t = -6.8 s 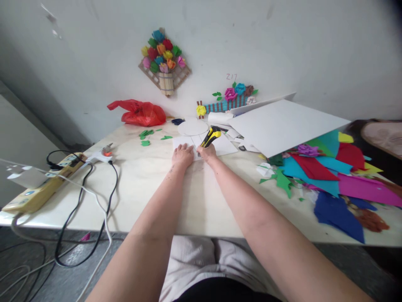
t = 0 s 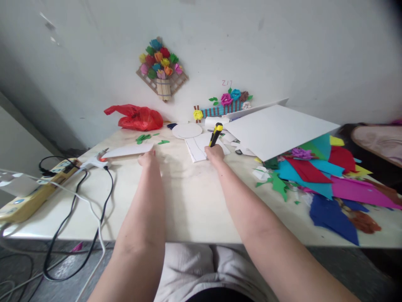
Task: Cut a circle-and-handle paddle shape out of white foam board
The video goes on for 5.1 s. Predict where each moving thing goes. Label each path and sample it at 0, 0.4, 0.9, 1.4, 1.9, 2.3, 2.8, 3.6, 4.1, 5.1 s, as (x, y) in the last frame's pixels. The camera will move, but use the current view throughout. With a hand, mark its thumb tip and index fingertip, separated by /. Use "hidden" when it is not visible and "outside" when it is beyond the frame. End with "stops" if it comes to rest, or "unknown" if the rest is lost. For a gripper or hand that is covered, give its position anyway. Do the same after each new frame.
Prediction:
yellow and black utility knife: (215, 137) (214, 136) (221, 138) (219, 134) (223, 138) (230, 141) (228, 139) (227, 143) (224, 145) (217, 142)
white foam board with circular head: (197, 142) (197, 142) (197, 142) (193, 143) (188, 139) (193, 143) (198, 149) (199, 152) stops
rectangular white foam board piece: (138, 147) (128, 151) stops
right hand: (207, 149)/(207, 150) (206, 149)/(206, 151) (206, 146)/(206, 148) (203, 146)/(204, 148) (206, 145)/(205, 146) (211, 141)/(211, 141) (208, 138)/(209, 138) (209, 142)/(208, 141) (207, 144)/(207, 143) (204, 142)/(203, 144)

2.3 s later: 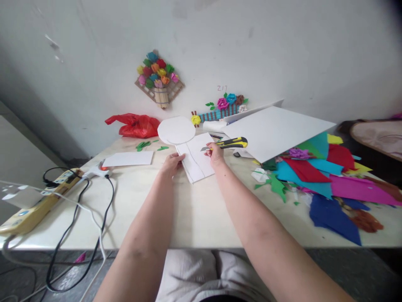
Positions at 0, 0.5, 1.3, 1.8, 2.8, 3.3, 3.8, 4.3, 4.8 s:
yellow and black utility knife: (227, 144) (225, 142) (224, 146) (222, 148) (215, 145) (214, 145) (213, 145) (212, 145) (220, 146)
white foam board with circular head: (191, 148) (196, 153) (198, 157) stops
left hand: (189, 154)/(185, 155) (194, 158)/(190, 159) (197, 164)/(188, 165) (189, 160)/(184, 160) (193, 164)/(184, 155) (190, 162)/(184, 155) (184, 164)/(182, 155) (179, 164)/(180, 155) (174, 162)/(173, 153)

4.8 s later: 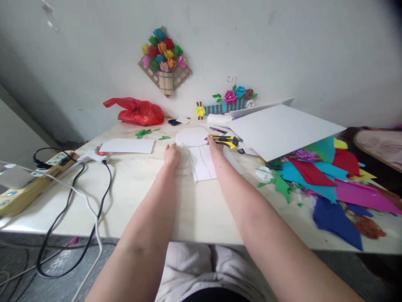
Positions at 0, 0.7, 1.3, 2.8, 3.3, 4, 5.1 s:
yellow and black utility knife: (224, 141) (227, 141) (219, 139) (216, 139) stops
right hand: (208, 138)/(208, 137) (210, 138)/(209, 137) (203, 140)/(204, 141) stops

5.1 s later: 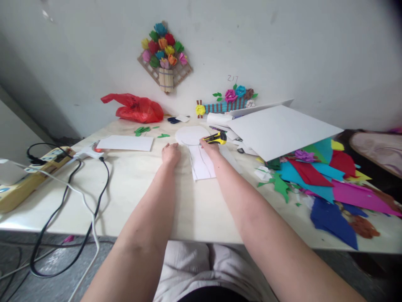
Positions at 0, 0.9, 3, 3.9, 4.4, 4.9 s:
left hand: (176, 153)/(177, 144) (176, 153)/(177, 145) (195, 155)/(191, 145) (195, 155)/(192, 146) (195, 155)/(192, 146) (192, 153)/(191, 147)

